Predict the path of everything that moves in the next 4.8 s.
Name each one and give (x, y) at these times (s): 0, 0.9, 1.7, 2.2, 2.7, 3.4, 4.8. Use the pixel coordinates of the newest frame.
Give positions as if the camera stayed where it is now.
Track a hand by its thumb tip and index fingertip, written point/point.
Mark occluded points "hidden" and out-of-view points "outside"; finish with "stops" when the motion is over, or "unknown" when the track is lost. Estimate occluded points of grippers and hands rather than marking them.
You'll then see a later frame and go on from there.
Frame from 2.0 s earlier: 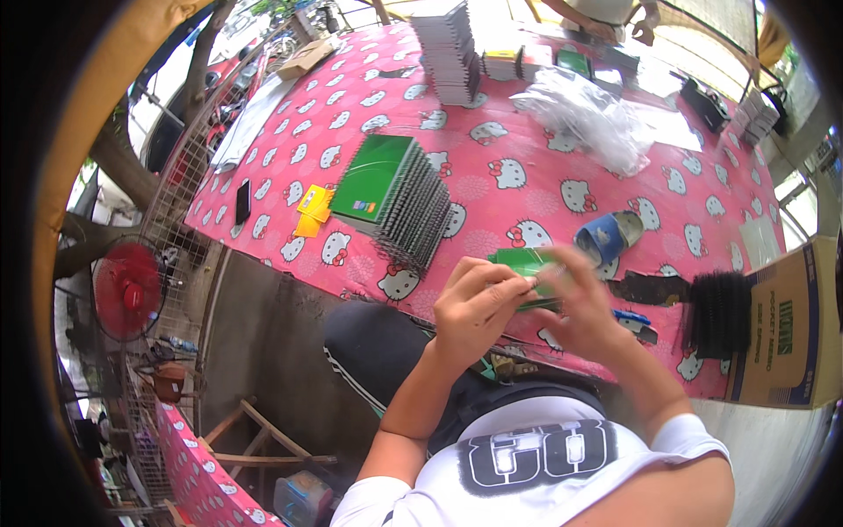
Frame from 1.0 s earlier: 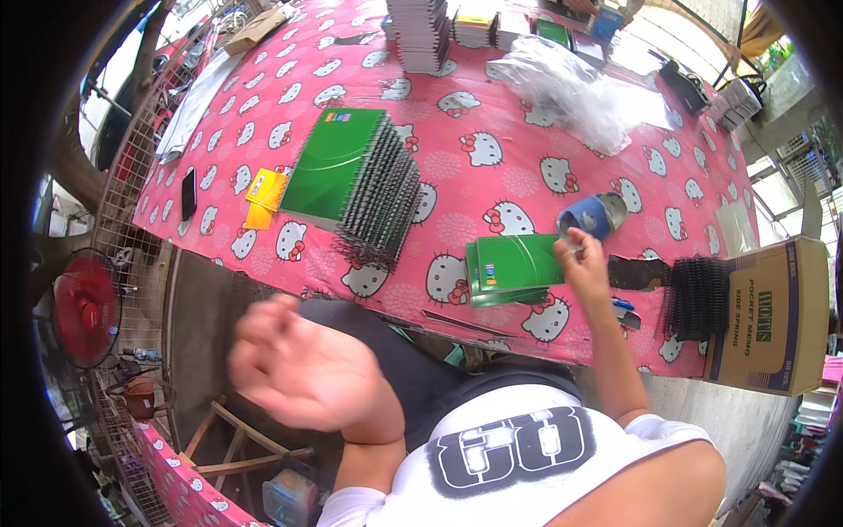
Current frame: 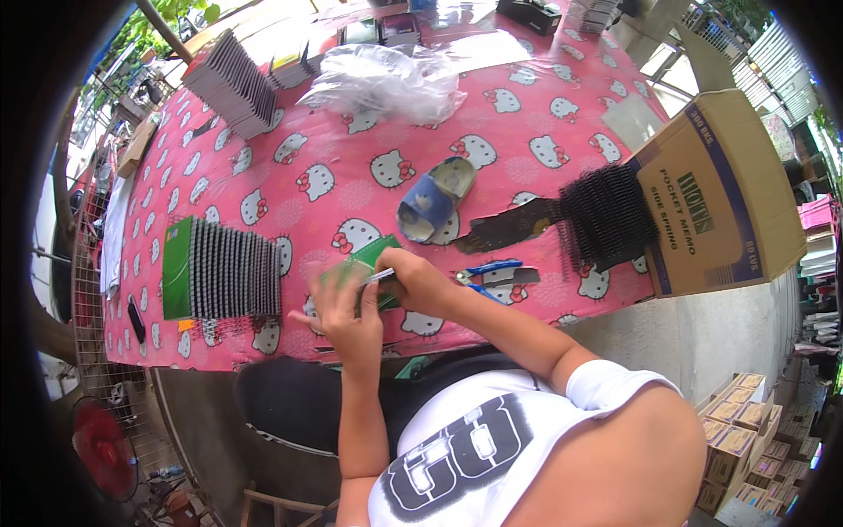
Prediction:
blue slide sandal: (436, 199) (436, 199) (436, 199) (436, 199) (409, 166) (382, 207) (421, 194)
blue-handled cutting pliers: (486, 277) (486, 277) (486, 277) (486, 277) (486, 277) (486, 277) (399, 283)
green notebook: (365, 273) (360, 277) (354, 279) (354, 283) (369, 271) (368, 269) (340, 269)
black spiral coil: hidden (419, 238) (388, 259) (388, 266) (413, 252) (396, 243) (344, 248)
left hand: (361, 284)/(336, 264) (379, 272)/(368, 265) (377, 275)/(364, 265) (381, 279)/(368, 271) (383, 268)/(364, 259) (360, 258)/(338, 246) (333, 265)/(323, 270)
right hand: (387, 283)/(385, 263) (408, 251)/(397, 236) (385, 271)/(384, 254) (396, 262)/(394, 259) (443, 191)/(432, 166) (404, 215)/(386, 199) (418, 294)/(403, 255)

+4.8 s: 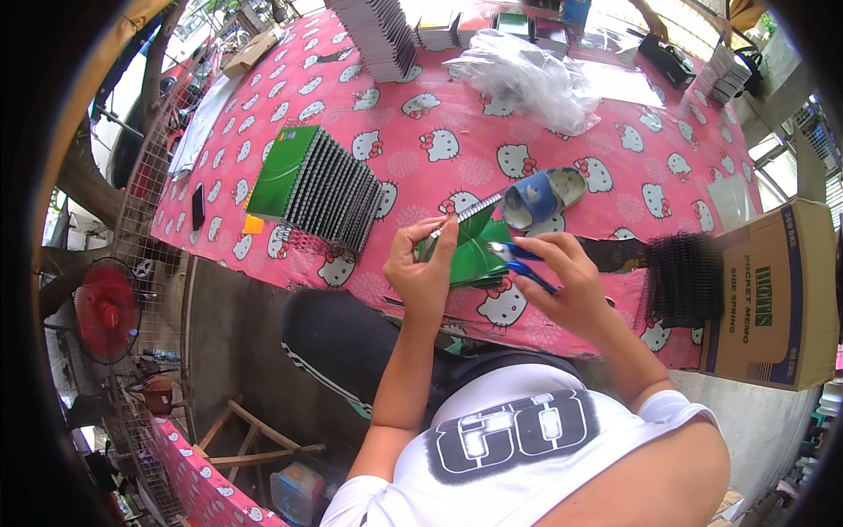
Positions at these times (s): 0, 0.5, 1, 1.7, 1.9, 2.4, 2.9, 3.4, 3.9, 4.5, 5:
blue-handled cutting pliers: (522, 263) (480, 269) (550, 298) stops
green notebook: (456, 231) (440, 220) (291, 169) (280, 171) stops
green notebook: (479, 257) (479, 257) (479, 257) (479, 257) (469, 250) (462, 242) (460, 240) (459, 239) (462, 238) (456, 243) (464, 249)
black spiral coil: (468, 213) (452, 218) (309, 173) hidden hidden hidden hidden hidden hidden hidden hidden
black spiral coil: hidden hidden hidden hidden (652, 258) (531, 229) (520, 236) (515, 232) (508, 228) (493, 236) (503, 243)
left hand: (451, 224)/(438, 225) (450, 248)/(442, 245) (237, 181)/(245, 201) (338, 174)/(334, 156) (486, 226)/(479, 209) (479, 242)/(479, 231) (481, 239)/(475, 228) (480, 242)/(476, 228) (481, 242)/(476, 227) (481, 244)/(475, 233) (490, 248)/(483, 239)
right hand: (521, 282)/(523, 241) (497, 279)/(487, 270) (548, 309)/(556, 282) (675, 247)/(681, 240) (641, 241)/(644, 235) (524, 238)/(523, 223) (511, 237)/(504, 224) (519, 236)/(505, 227) (507, 236)/(507, 225) (487, 241)/(498, 231) (566, 217)/(565, 187)

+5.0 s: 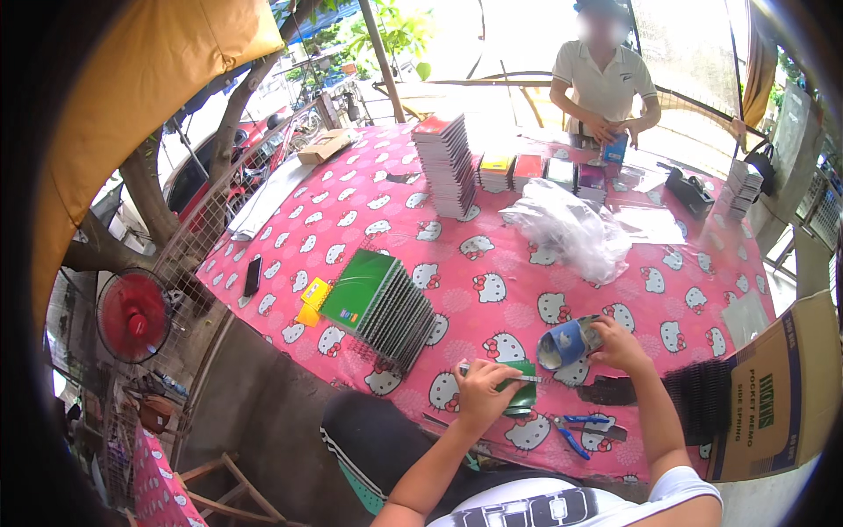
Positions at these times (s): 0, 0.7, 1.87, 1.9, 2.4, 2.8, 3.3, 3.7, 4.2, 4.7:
blue slide sandal: (570, 343) (545, 341) (513, 333) (511, 341) (566, 339) stops
blue-handled cutting pliers: (573, 430) (573, 430) (573, 430) (573, 430) (573, 430) (531, 410) (514, 411) (559, 425) (574, 429) (574, 429)
green notebook: (501, 382) (508, 378) (501, 380) (501, 383) (488, 371) (497, 358) (503, 368) (386, 364) (365, 279) (356, 282)
black spiral coil: (533, 379) (530, 374) (512, 364) (512, 367) (501, 354) (505, 356) (508, 367) (393, 351) (383, 286) hidden
left hand: (522, 383)/(517, 375) (522, 376)/(508, 360) (477, 371)/(471, 353) (476, 372)/(471, 354) (488, 374)/(479, 369) (493, 384)/(486, 383) (488, 393)/(487, 390) (339, 345)/(333, 332) (361, 243)/(368, 221) (285, 287)/(324, 280)
right hand: (589, 357)/(591, 330) (562, 348)/(559, 327) (524, 355)/(517, 335) (523, 358)/(516, 338) (570, 424)/(580, 393) (529, 421)/(527, 391) (519, 421)/(509, 400) (558, 435)/(560, 417) (514, 334)/(514, 317) (376, 233)/(393, 234)

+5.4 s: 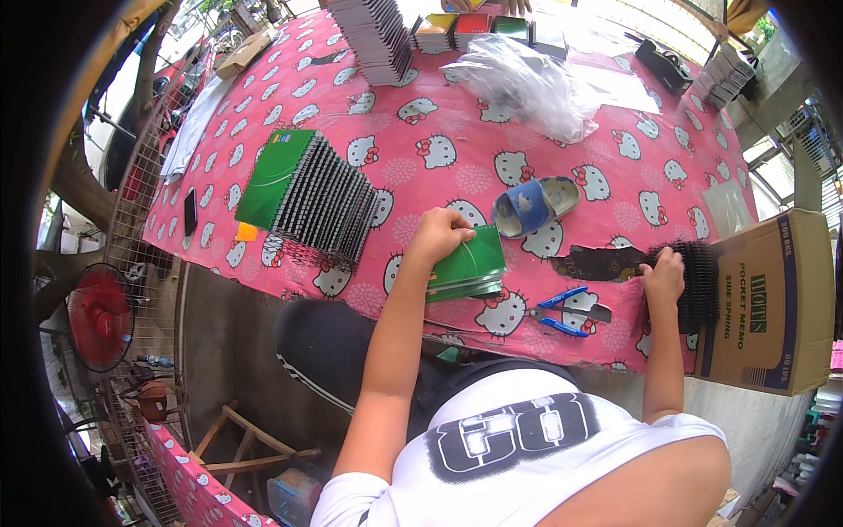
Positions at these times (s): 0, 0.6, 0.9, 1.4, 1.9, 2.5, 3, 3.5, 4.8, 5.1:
green notebook: (466, 256) (465, 254) (462, 255) (457, 256) (455, 260) (458, 262) (465, 259) (461, 262) (458, 250) (449, 234)
black spiral coil: hidden (598, 250) (531, 243) (515, 245) (500, 254) (509, 256) (511, 254) (478, 242) (470, 227) (461, 221)
left hand: (470, 234)/(465, 228) (475, 249)/(471, 240) (481, 258)/(475, 250) (481, 259)/(473, 249) (477, 264)/(470, 252) (474, 265)/(469, 255) (486, 257)/(469, 240) (455, 254)/(435, 236) (448, 244)/(433, 237) (451, 253)/(439, 251)
right hand: (645, 264)/(664, 258) (592, 246)/(591, 232) (521, 244)/(516, 229) (507, 259)/(499, 239) (492, 256)/(501, 245) (550, 204)/(548, 179) (531, 223)/(523, 197) (513, 220)/(500, 197) (561, 250)/(569, 219) (544, 317)/(545, 283)

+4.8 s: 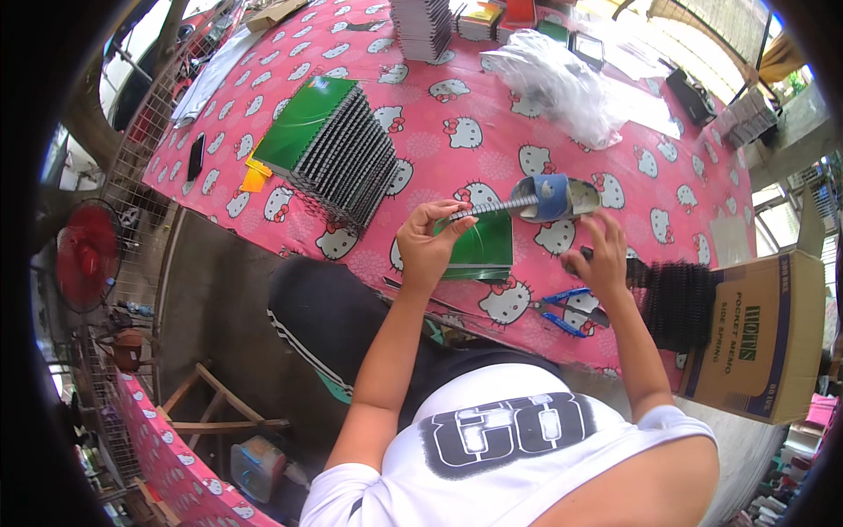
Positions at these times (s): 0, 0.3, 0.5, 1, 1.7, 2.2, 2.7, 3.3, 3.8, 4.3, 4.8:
blue-handled cutting pliers: (558, 308) (554, 295) (527, 266) (528, 273) (562, 303) stops
green notebook: (474, 229) (471, 210) (479, 209) (409, 148) (302, 120) stops
green notebook: hidden (504, 237) (504, 237) (504, 237) (484, 240) (485, 241) (482, 232) (510, 236) stops
black spiral coil: (493, 207) (490, 197) (498, 198) (382, 102) (322, 126) hidden hidden hidden hidden hidden hidden
black spiral coil: hidden hidden hidden hidden hidden hidden hidden (616, 268) (550, 251) (516, 238) (511, 239)
left hand: (468, 220)/(454, 210) (473, 227)/(463, 223) (479, 234)/(474, 229) (331, 160)/(309, 184) (254, 131)/(250, 124) (422, 210)/(398, 183) (480, 244)/(470, 214) (507, 244)/(502, 232) (504, 247)/(502, 235) (496, 245)/(498, 231) (496, 246)/(497, 231)
right hand: (571, 249)/(584, 220) (547, 311)/(554, 277) (516, 281)/(529, 239) (521, 289)/(524, 264) (502, 239)/(515, 231) (514, 236)/(525, 225) (482, 253)/(493, 233) (589, 256)/(589, 244) (536, 253)/(537, 241) (515, 246)/(524, 228) (507, 242)/(515, 234)

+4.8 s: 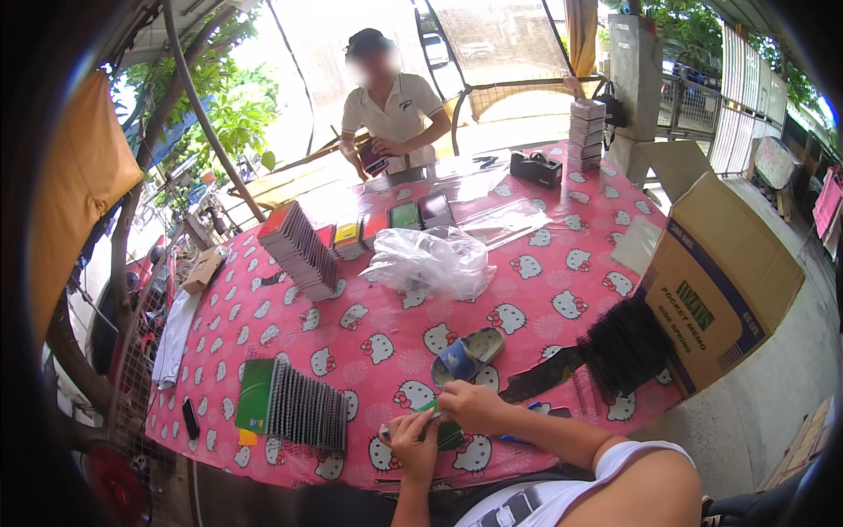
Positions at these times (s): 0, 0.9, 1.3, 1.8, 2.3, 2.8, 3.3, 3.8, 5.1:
blue slide sandal: (468, 357) (460, 357) (458, 383) (442, 335) (447, 365) (445, 368) (428, 379) (477, 338) (440, 388)
green notebook: (425, 420) (427, 424) (423, 424) (428, 423) (422, 431) (427, 437) (419, 441) (419, 441) (387, 446)
black spiral coil: (443, 411) (458, 411) (461, 404) (465, 394) (453, 397) (446, 405) (418, 414) (414, 416) (392, 430)
left hand: (437, 422)/(429, 412) (438, 424)/(421, 412) (442, 422)/(425, 417) (423, 419)/(410, 414) (420, 418)/(404, 412) (425, 423)/(408, 416) (400, 427)/(383, 414) (394, 430)/(385, 420) (383, 440)/(370, 433)
right hand: (441, 415)/(444, 406) (491, 360)/(482, 336) (463, 388)/(453, 374) (462, 341)/(450, 326) (467, 373)/(448, 356) (454, 378)/(437, 363) (435, 389)/(416, 375) (507, 342)/(496, 324) (521, 429)/(517, 404)

